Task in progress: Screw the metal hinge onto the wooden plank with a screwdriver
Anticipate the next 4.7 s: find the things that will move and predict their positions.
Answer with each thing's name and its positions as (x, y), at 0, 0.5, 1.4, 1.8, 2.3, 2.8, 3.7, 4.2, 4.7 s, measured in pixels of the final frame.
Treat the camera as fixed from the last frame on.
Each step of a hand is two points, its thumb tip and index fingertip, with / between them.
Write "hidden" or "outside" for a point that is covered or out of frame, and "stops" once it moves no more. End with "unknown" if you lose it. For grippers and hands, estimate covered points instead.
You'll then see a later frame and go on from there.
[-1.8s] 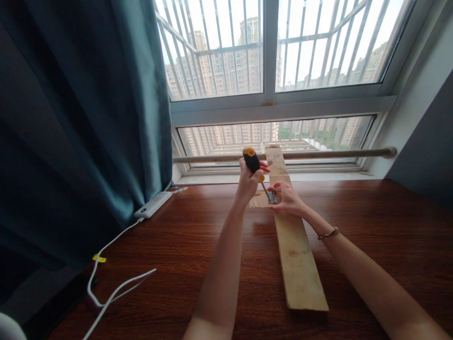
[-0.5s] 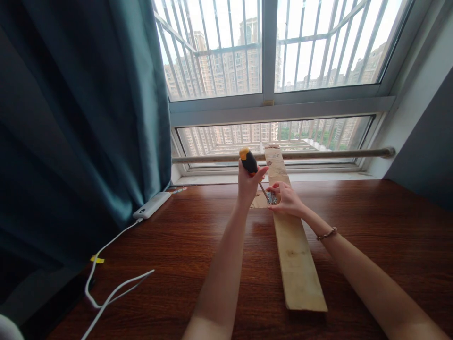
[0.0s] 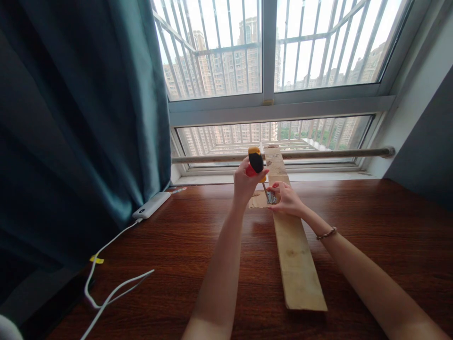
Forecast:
black and yellow screwdriver: (259, 170) (255, 171) (262, 168) (256, 172) (261, 169) (264, 169) stops
left hand: (268, 170)/(259, 163) (269, 167)/(258, 168) (276, 171)/(266, 169) (271, 171)/(261, 168) (270, 171)/(261, 165) unknown

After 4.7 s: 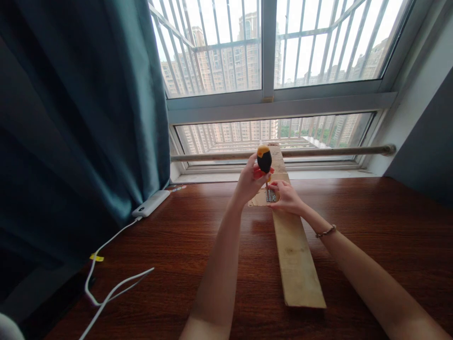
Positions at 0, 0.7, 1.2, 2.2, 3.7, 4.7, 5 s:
left hand: (274, 174)/(268, 162) (273, 168)/(267, 166) (275, 168)/(269, 166) (271, 168)/(260, 165) (270, 170)/(263, 160) (275, 173)/(268, 167) (279, 174)/(266, 169)

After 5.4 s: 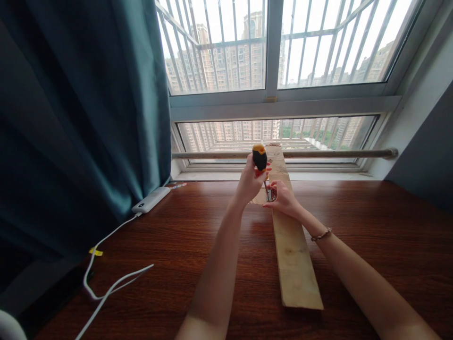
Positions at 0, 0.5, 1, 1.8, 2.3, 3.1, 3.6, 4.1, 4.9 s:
black and yellow screwdriver: (262, 167) (261, 168) (261, 167) (258, 164) (263, 167) (254, 164) (264, 166) (293, 172) (243, 171)
left hand: (270, 172)/(264, 161) (274, 171)/(262, 165) (270, 170)/(263, 162) (270, 164)/(255, 158) (274, 167)/(262, 160) (265, 163)/(251, 159) (277, 165)/(266, 161) (299, 183)/(300, 171) (252, 164)/(245, 168)
right hand: (264, 206)/(270, 187) (264, 205)/(271, 187) (263, 205)/(270, 187) (264, 205)/(271, 187) (264, 205)/(271, 186) (269, 207)/(270, 184) (287, 193)/(290, 178) (285, 183)/(282, 180) (275, 257)/(286, 267)

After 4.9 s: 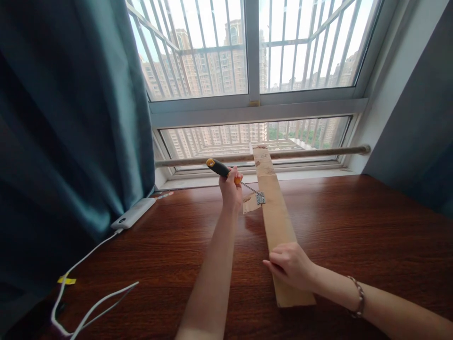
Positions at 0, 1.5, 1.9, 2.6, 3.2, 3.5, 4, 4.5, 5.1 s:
black and yellow screwdriver: (230, 176) (244, 173) (249, 172) (253, 174) (254, 172) (257, 175) (261, 174) stops
left hand: (239, 169)/(232, 173) (255, 169)/(251, 172) (263, 177)/(252, 167) (266, 178)/(255, 175) (266, 179)/(257, 170) (271, 180)/(258, 175) (270, 180)/(262, 168) (273, 181)/(263, 173) (276, 184)/(266, 168)
right hand: (267, 260)/(279, 268) (284, 212)/(275, 216) stops

